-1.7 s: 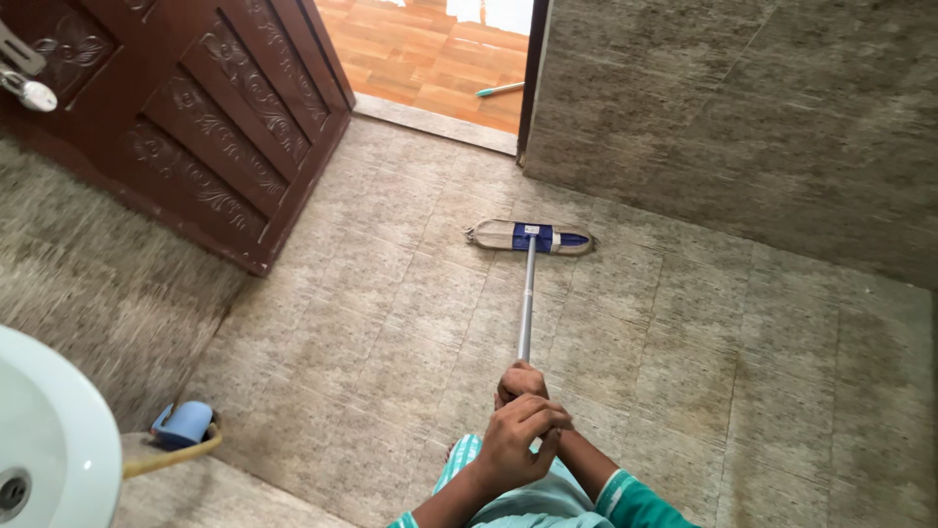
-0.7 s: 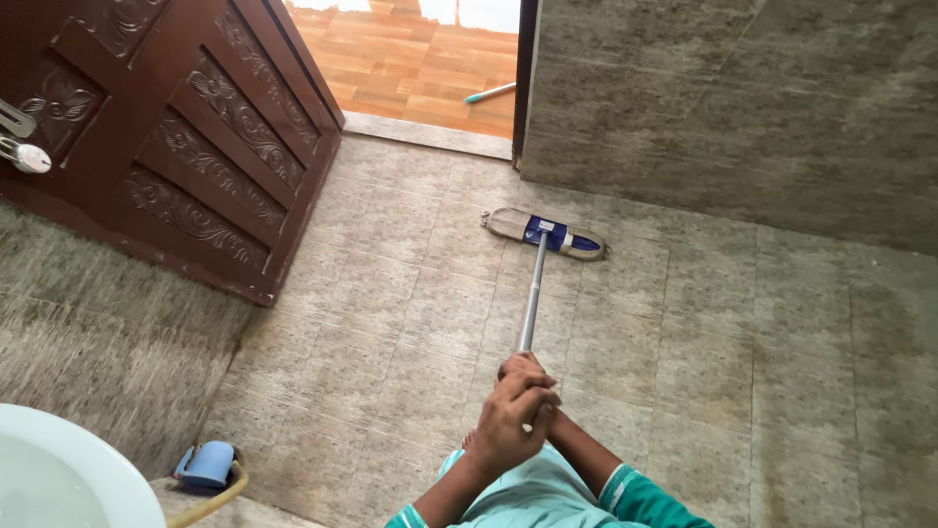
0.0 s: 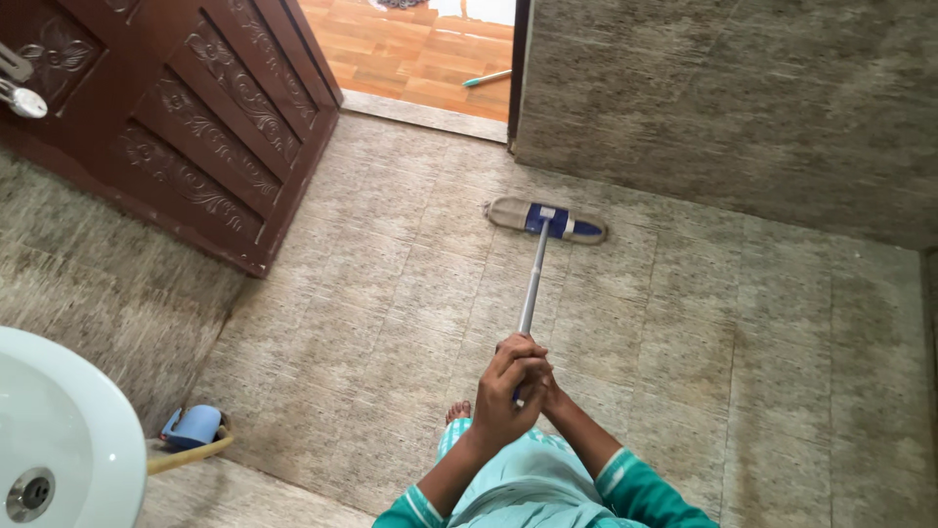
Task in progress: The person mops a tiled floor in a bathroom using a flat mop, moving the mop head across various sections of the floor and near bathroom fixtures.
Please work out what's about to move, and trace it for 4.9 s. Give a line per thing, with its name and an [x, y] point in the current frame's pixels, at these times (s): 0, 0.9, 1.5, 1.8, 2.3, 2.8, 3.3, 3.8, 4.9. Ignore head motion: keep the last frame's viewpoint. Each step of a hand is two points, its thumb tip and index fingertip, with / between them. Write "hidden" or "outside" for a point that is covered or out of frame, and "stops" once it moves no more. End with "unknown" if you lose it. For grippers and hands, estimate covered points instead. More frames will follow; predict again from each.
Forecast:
blue flat mop with grey handle: [535, 271] [555, 276] [551, 276] [551, 265] [547, 291] [556, 270] [556, 289] [560, 273] [563, 259]
left hand: [542, 380]/[544, 367] [574, 412]/[582, 396] [577, 420]/[577, 412] [558, 397]/[557, 387] [577, 449]/[556, 449] [576, 419]/[556, 422] [594, 457]/[568, 456] [569, 395]/[565, 383] [581, 388]/[580, 385]
right hand: [529, 332]/[536, 346] [522, 376]/[530, 376] [521, 372]/[532, 374] [518, 368]/[526, 370] [515, 397]/[529, 397] [525, 375]/[536, 375] [528, 387]/[542, 390] [529, 360]/[539, 360] [544, 351]/[553, 349]

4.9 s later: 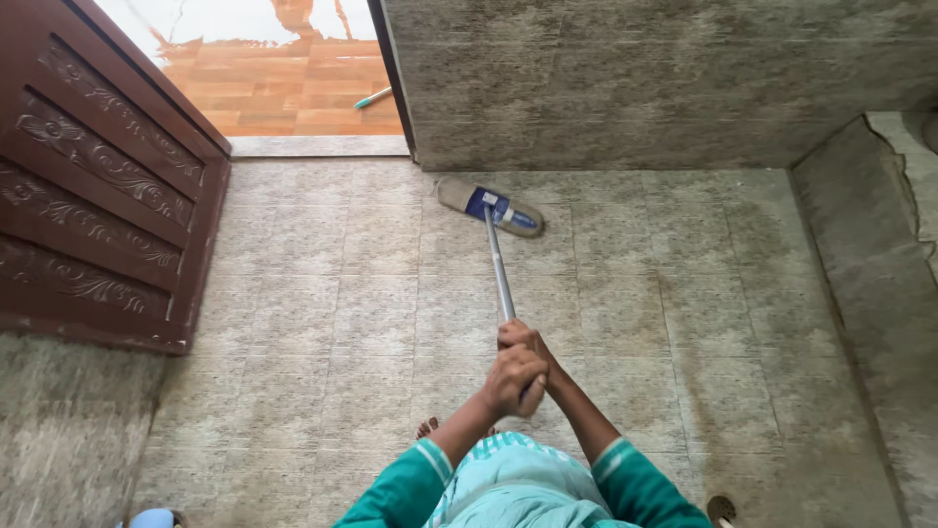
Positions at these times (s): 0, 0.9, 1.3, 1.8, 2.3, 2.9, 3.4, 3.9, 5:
blue flat mop with grey handle: [495, 255] [497, 284] [503, 337] [478, 346] [487, 387] [499, 291] [535, 299] [536, 253] [533, 282]
left hand: [543, 379]/[542, 376] [536, 430]/[535, 424] [560, 504]/[555, 496] outside outside [524, 431]/[518, 424] [589, 444]/[574, 439] [586, 384]/[580, 378] [607, 413]/[601, 406]
right hand: [499, 350]/[507, 345] [500, 385]/[509, 384] [503, 447]/[522, 443] [473, 475]/[483, 473] [469, 517]/[482, 505] [489, 386]/[500, 388] [534, 405]/[544, 397] [540, 359]/[547, 354] [544, 383]/[553, 377]

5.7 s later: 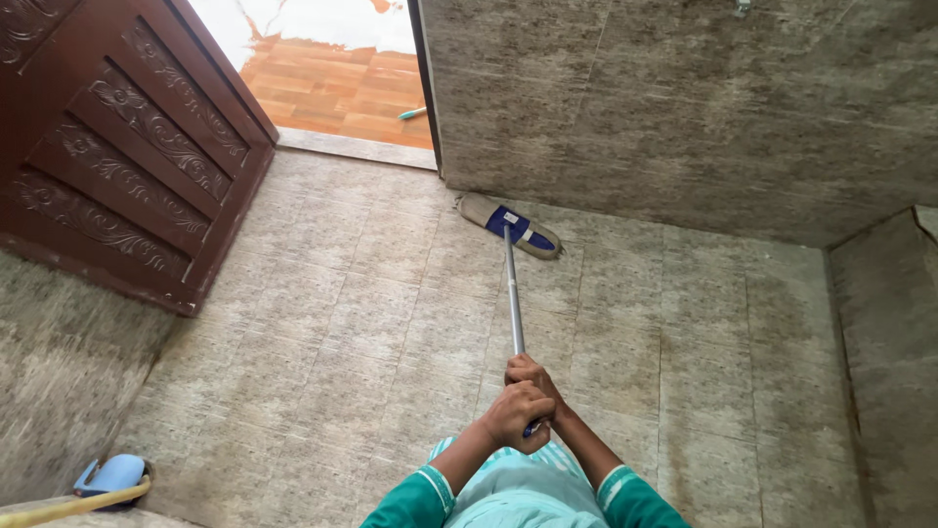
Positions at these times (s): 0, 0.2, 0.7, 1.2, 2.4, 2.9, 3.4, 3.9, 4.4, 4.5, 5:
blue flat mop with grey handle: [513, 285] [513, 290] [510, 276] [485, 312] [488, 300] [498, 268] [508, 257] [487, 239] [476, 225] [471, 227] [452, 220]
left hand: [542, 427]/[541, 418] [555, 434]/[546, 428] [537, 415]/[530, 407] [509, 469]/[499, 461] [516, 456]/[503, 440] [541, 403]/[529, 397] [553, 392]/[543, 380] [503, 370]/[497, 360] [484, 345]/[475, 338] [477, 342]/[467, 335] [435, 316]/[430, 310]
right hand: [507, 386]/[513, 387] [507, 391]/[515, 392] [498, 378]/[505, 376] [470, 411]/[480, 407] [474, 402]/[487, 399] [495, 367]/[506, 365] [508, 355]/[518, 354] [478, 345]/[488, 341] [458, 324]/[468, 322] [451, 321]/[465, 320] [425, 311]/[435, 305]

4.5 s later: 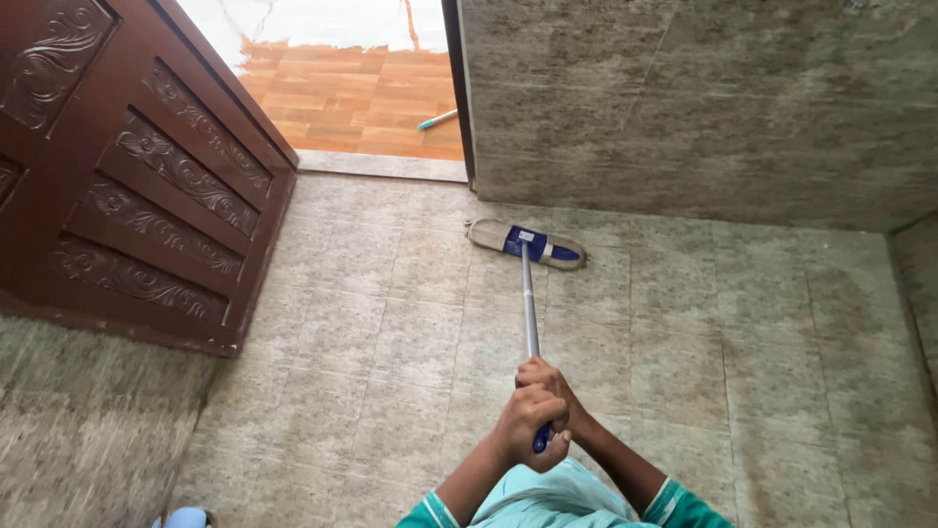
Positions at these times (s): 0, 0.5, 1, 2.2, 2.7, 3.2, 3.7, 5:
blue flat mop with grey handle: [529, 293] [503, 281] [505, 301] [510, 286] [493, 315] [508, 326] [513, 411] [503, 438]
left hand: [564, 436]/[551, 429] [504, 398]/[497, 392] [516, 440]/[504, 433] [526, 431]/[522, 418] [512, 470]/[505, 460] [508, 482]/[504, 474] outside outside
right hand: [517, 394]/[531, 390] [484, 380]/[492, 370] [488, 416]/[500, 400] [500, 389]/[512, 385] [480, 421]/[497, 415] [488, 435]/[497, 432] outside outside/[482, 527]

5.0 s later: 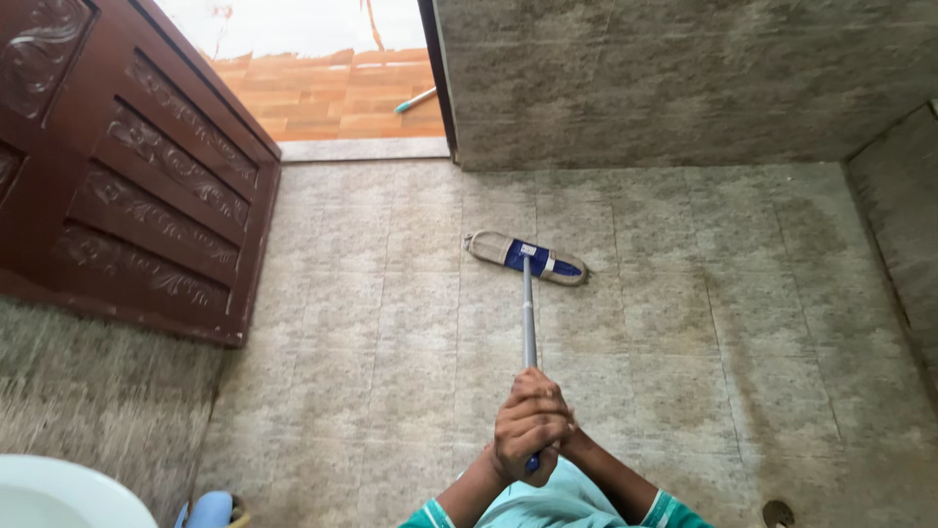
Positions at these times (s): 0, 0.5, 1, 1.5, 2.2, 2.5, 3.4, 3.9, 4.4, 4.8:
blue flat mop with grey handle: [528, 305] [525, 252] [516, 285] [531, 246] [555, 231] [572, 214] [603, 218] [612, 237] [602, 230] [583, 261]
left hand: [552, 433]/[562, 429] [516, 368]/[515, 351] [513, 434]/[513, 425] [519, 369]/[521, 342] [561, 357]/[565, 333] [596, 346]/[594, 323] [640, 332]/[633, 329] [648, 361]/[642, 355] [607, 366]/[607, 356] [577, 405]/[571, 399]
right hand: [512, 403]/[513, 399] [500, 340]/[501, 342] [494, 386]/[502, 387] [507, 341]/[506, 335] [534, 335]/[539, 320] [556, 329]/[554, 315] [583, 320]/[590, 316] [594, 342]/[599, 336] [568, 335]/[575, 338] [543, 365]/[552, 364]

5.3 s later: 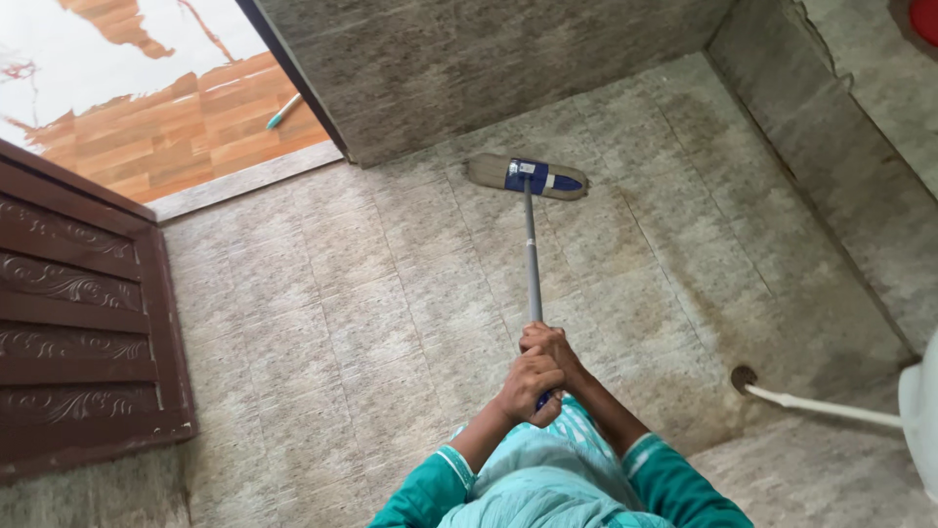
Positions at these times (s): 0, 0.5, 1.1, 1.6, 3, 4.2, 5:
blue flat mop with grey handle: [531, 242] [527, 275] [538, 274] [552, 237] [618, 123] [659, 55] [665, 86]
left hand: [557, 396]/[552, 390] [547, 441]/[544, 428] [540, 410]/[549, 389] [543, 366]/[548, 349] [596, 225]/[608, 216] [598, 132]/[608, 124] [625, 168]/[635, 163]
right hand: [523, 356]/[531, 352] [513, 388]/[522, 382] [516, 364]/[519, 358] [523, 339]/[523, 324] [579, 223]/[576, 215] [581, 144]/[588, 137] [597, 173]/[598, 175]

